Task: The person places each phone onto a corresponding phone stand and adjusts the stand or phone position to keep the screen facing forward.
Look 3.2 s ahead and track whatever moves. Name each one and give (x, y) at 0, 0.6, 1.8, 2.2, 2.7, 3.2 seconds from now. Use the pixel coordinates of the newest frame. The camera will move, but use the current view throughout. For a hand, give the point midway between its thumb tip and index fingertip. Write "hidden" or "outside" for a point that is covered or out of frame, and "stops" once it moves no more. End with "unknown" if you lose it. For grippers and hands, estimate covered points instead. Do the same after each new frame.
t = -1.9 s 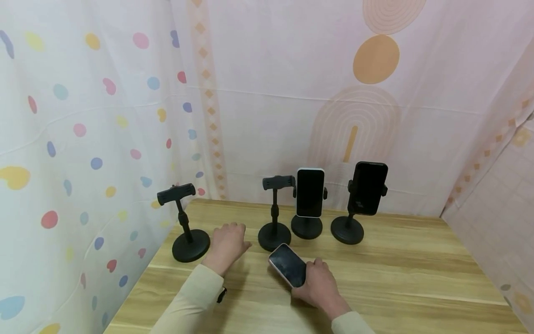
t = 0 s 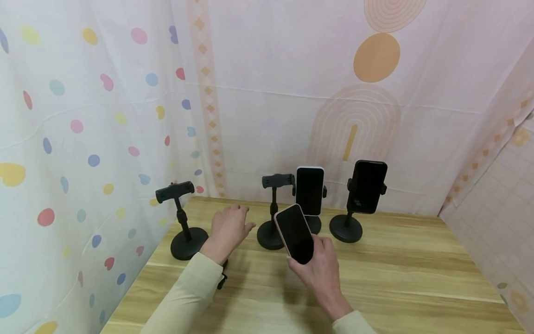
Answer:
phone with pink case: (295, 234) (295, 227) (290, 212) (286, 207) (281, 199) (282, 190)
left hand: (240, 217) (242, 208) (252, 188) (253, 184) stops
right hand: (287, 246) (285, 239) (279, 224) (275, 217) (271, 211) (271, 202)

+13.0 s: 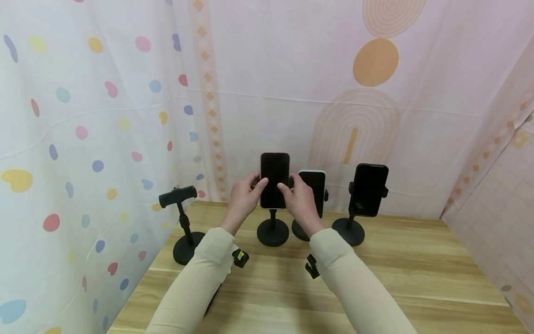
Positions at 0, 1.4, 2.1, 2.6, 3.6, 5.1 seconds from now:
left hand: (254, 179) (254, 177) (254, 183) (251, 188) (251, 206) (247, 241)
right hand: (272, 178) (273, 180) (271, 184) (275, 192) (275, 210) (299, 246)

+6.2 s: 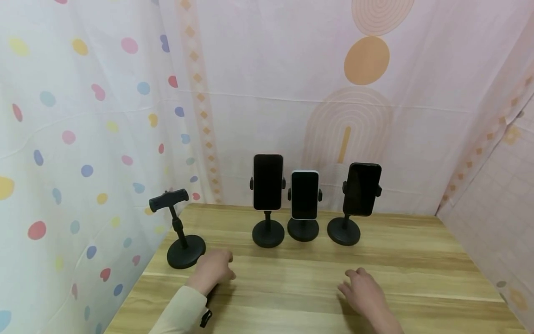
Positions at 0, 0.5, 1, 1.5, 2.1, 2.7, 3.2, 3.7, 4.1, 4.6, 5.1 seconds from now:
left hand: (222, 267) (211, 270) (199, 263) (185, 258) (172, 249) (169, 236) (168, 230) (169, 228) (169, 227) (169, 226) (178, 223)

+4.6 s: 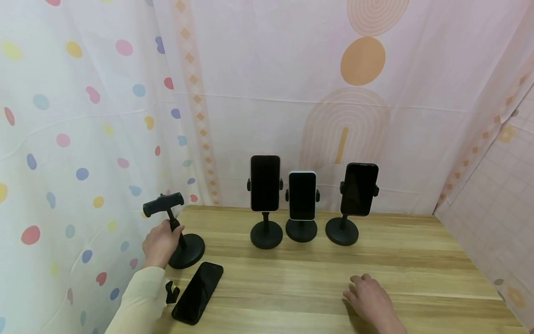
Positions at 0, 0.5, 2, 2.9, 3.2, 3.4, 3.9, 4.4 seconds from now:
black phone stand: (176, 229) (184, 226) (221, 228) (243, 234) (248, 237) (250, 240) (264, 244) (277, 241)
left hand: (167, 228) (175, 225) (212, 227) (233, 235) (239, 237) (242, 238) (253, 239) (267, 239)

